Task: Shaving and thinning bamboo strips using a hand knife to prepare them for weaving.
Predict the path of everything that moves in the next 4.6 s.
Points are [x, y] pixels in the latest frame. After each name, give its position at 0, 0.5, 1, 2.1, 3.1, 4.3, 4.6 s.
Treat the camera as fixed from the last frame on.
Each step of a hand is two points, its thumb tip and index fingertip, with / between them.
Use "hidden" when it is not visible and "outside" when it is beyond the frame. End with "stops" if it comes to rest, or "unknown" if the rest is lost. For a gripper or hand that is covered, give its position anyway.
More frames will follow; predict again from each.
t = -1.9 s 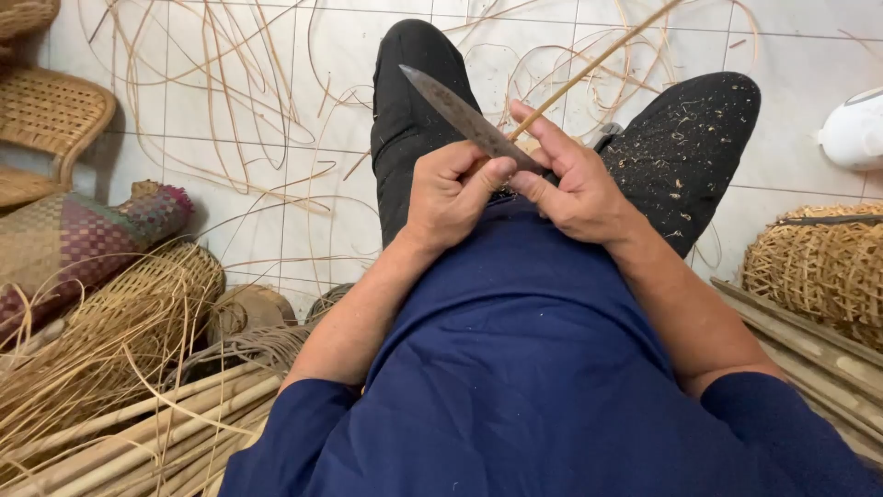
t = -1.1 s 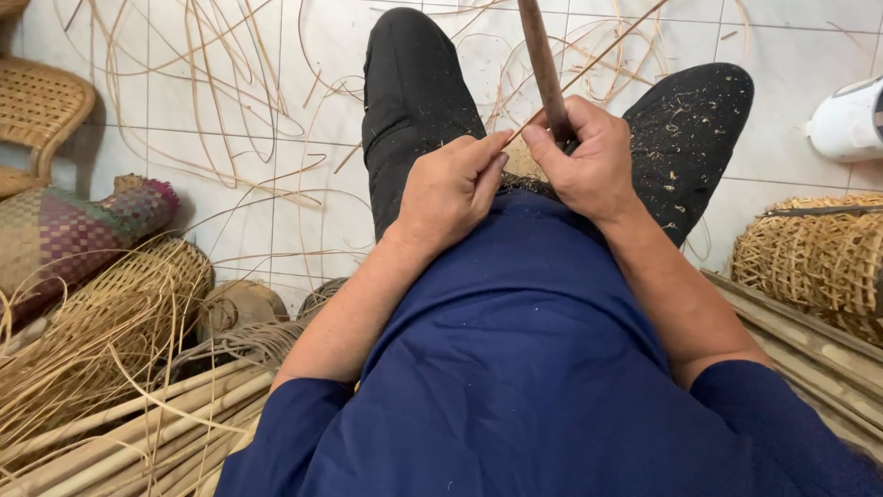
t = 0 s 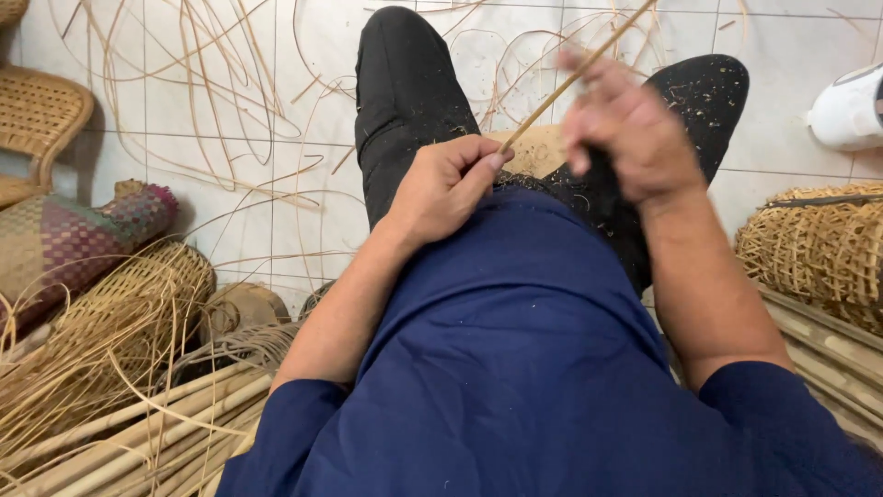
black-handled knife: [585, 117] [505, 151] [661, 117] [577, 111] [508, 125] [492, 121] [493, 131]
long thin bamboo strip: [575, 76] [605, 86] [597, 82] [602, 73] [571, 78] stops
left hand: [497, 164]/[510, 164] [501, 172]/[506, 189] [500, 172]/[503, 186] [495, 170]/[494, 180] [532, 161]/[542, 149] [506, 142]/[503, 161] [506, 159]/[523, 132]
right hand: [573, 124]/[556, 57] [539, 186]/[506, 135] [657, 73]/[649, 10] [583, 133]/[552, 78] [530, 163]/[510, 109] [513, 162]/[501, 99] [519, 174]/[502, 97]

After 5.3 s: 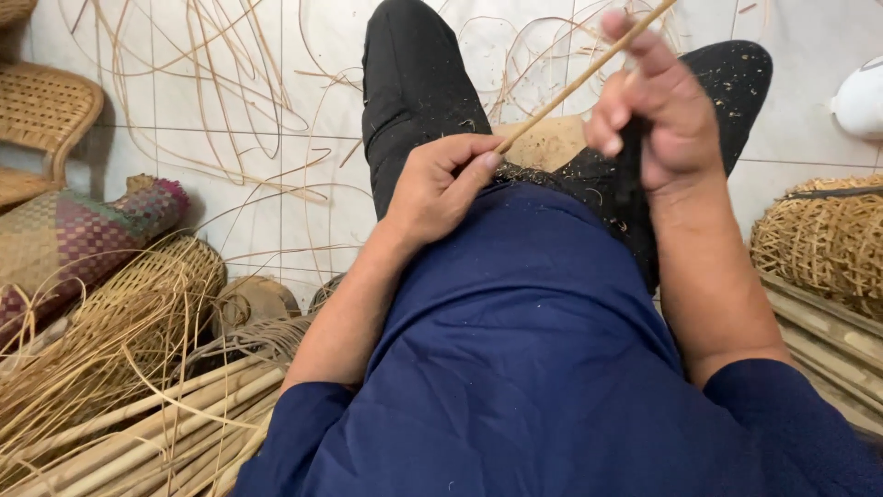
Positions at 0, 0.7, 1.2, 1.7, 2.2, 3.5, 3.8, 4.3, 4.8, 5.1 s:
black-handled knife: [633, 124] [626, 136] [606, 81] [686, 72] [554, 91] [492, 214] [578, 143] [500, 179] [546, 107] [575, 100]
long thin bamboo strip: [582, 77] [579, 73] [591, 74] [592, 65] [576, 66] [565, 118] [513, 156] [568, 102] [578, 92] [573, 63]
left hand: [491, 163]/[507, 147] [499, 158]/[501, 168] [490, 165]/[509, 157] [491, 156]/[501, 159] [508, 155]/[516, 158] [475, 230]/[479, 232] [451, 230]/[449, 238] [497, 194]/[498, 210] [509, 202]/[517, 209] [524, 189]/[535, 195]
right hand: [625, 89]/[609, 22] [606, 87]/[585, 37] [607, 100]/[584, 64] [705, 1]/outside [546, 116]/[529, 70] [505, 232]/[493, 180] [581, 179]/[579, 140] [520, 205]/[512, 179] [529, 162]/[531, 138] [543, 138]/[534, 111]

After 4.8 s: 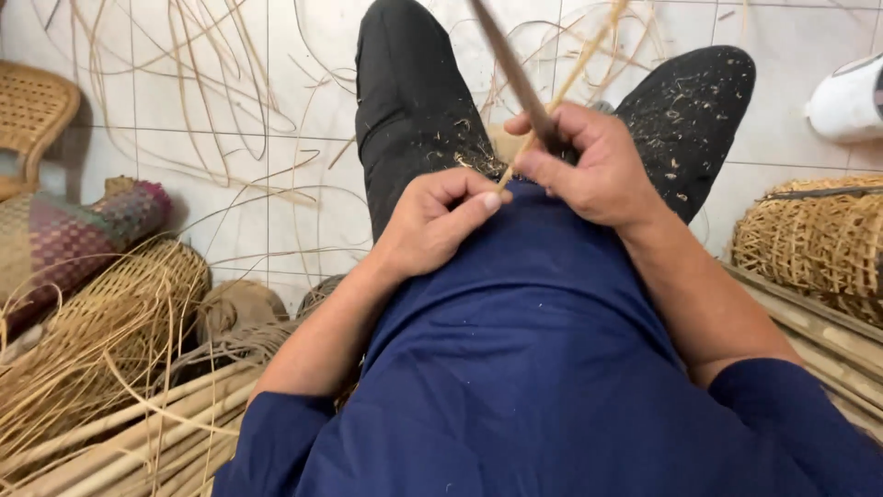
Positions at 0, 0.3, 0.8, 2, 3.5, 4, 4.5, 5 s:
black-handled knife: [531, 104] [560, 97] [595, 49] [548, 88] [538, 108] [712, 118] [744, 74] [632, 99]
long thin bamboo strip: [563, 88] [558, 60] [573, 36] [531, 80] outside [512, 77] [504, 84] outside
left hand: [495, 200]/[503, 207] [509, 187]/[521, 193] [526, 186]/[532, 131] [532, 159]/[522, 161] [458, 125]/[477, 105] [441, 170]/[456, 155] [434, 172]/[446, 158] [307, 17]/outside
right hand: [514, 160]/[517, 135] [528, 136]/[519, 108] [553, 108]/[536, 68] [524, 127]/[512, 103] [545, 152]/[539, 61] [715, 54]/outside outside [638, 143]/[599, 84]

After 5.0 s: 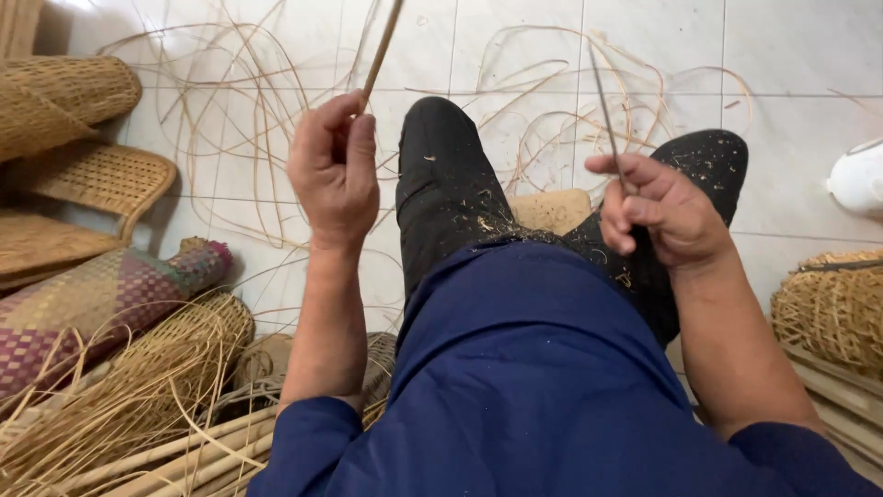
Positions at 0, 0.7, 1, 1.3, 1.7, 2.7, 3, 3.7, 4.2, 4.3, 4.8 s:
black-handled knife: [621, 175] [531, 188] [509, 214] [503, 221] [510, 225] [501, 247] [551, 208] [514, 213] [502, 204] [504, 205] [495, 195]
long thin bamboo strip: [382, 50] [515, 93] [570, 156] [563, 158] [546, 191] [551, 230] [492, 270] [542, 160] [531, 145] [548, 169] [536, 163]
left hand: [367, 118]/[365, 102] [454, 174]/[469, 161] [496, 230]/[507, 234] [499, 231]/[512, 240] [482, 260]/[495, 239] [477, 277]/[501, 284] [428, 319]/[452, 317] [495, 226]/[508, 229] [481, 208]/[486, 236] [492, 225]/[507, 236] [490, 218]/[503, 228]
right hand: [628, 210]/[593, 163] [551, 234]/[534, 165] [527, 239]/[503, 206] [520, 246]/[495, 193] [532, 254]/[507, 200] [522, 276]/[496, 231] [555, 244]/[538, 202] [534, 246]/[516, 198] [520, 248]/[512, 187] [524, 251]/[518, 186] [524, 231]/[498, 178]

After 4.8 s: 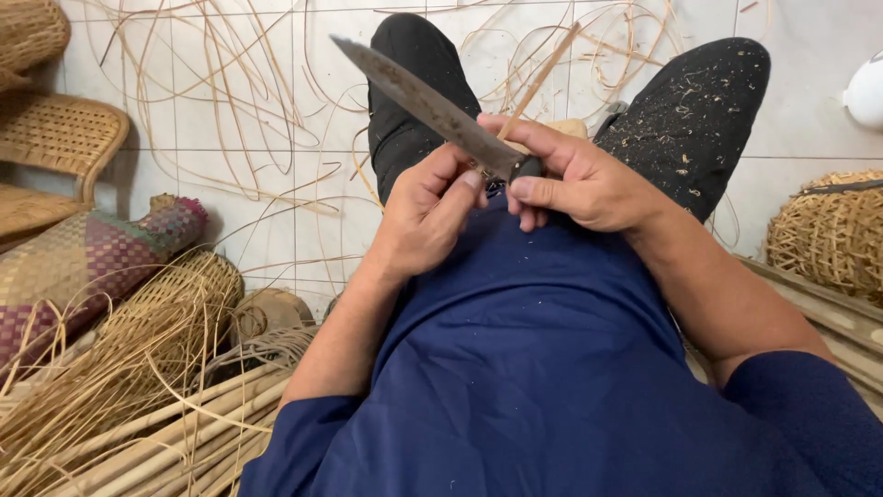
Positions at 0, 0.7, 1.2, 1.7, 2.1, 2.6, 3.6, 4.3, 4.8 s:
black-handled knife: [480, 142] [476, 163] [460, 218] [596, 97] [502, 197] [497, 180] [565, 97] [570, 102] [649, 126]
long thin bamboo strip: [527, 99] [538, 129] [520, 186] [426, 185] [495, 129] [492, 205] [519, 163] [527, 146] [557, 140]
left hand: [474, 172]/[490, 182] [493, 187]/[489, 195] [460, 235]/[463, 239] [388, 229]/[396, 224] [451, 182]/[460, 197] [454, 241]/[467, 233] [485, 205]/[494, 197] [484, 199]/[491, 198] [492, 191]/[503, 192]
right hand: [515, 185]/[483, 121] [511, 203]/[480, 152] [508, 243]/[491, 230] [604, 147]/[594, 87] [527, 219]/[495, 174] [533, 210]/[503, 169] [542, 149]/[541, 130] [576, 139]/[552, 88] [641, 95]/[628, 18]

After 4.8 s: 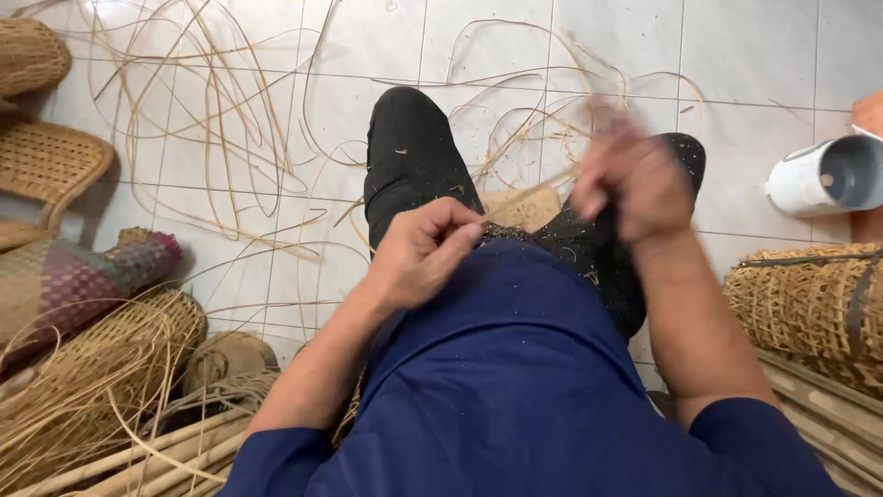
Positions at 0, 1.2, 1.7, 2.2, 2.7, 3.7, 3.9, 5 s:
black-handled knife: [607, 186] [550, 166] [508, 210] [695, 226] [679, 179] [705, 179] [764, 183] [768, 152]
long thin bamboo strip: [531, 191] [612, 116] [652, 126] [577, 118] [583, 173] [589, 170] [561, 122] [644, 86]
left hand: [474, 230]/[484, 232] [480, 238]/[484, 250] [487, 242]/[489, 256] [455, 236]/[460, 249] [444, 276]/[446, 290] [457, 261]/[455, 273] [451, 232]/[450, 244] [293, 151]/[288, 148]
right hand: [600, 160]/[590, 99] [558, 210]/[544, 164] [529, 238]/[502, 188] [707, 169]/[694, 103] [668, 131]/[668, 77] [738, 94]/[733, 51] [793, 116]/[787, 46] [822, 102]/[796, 57]

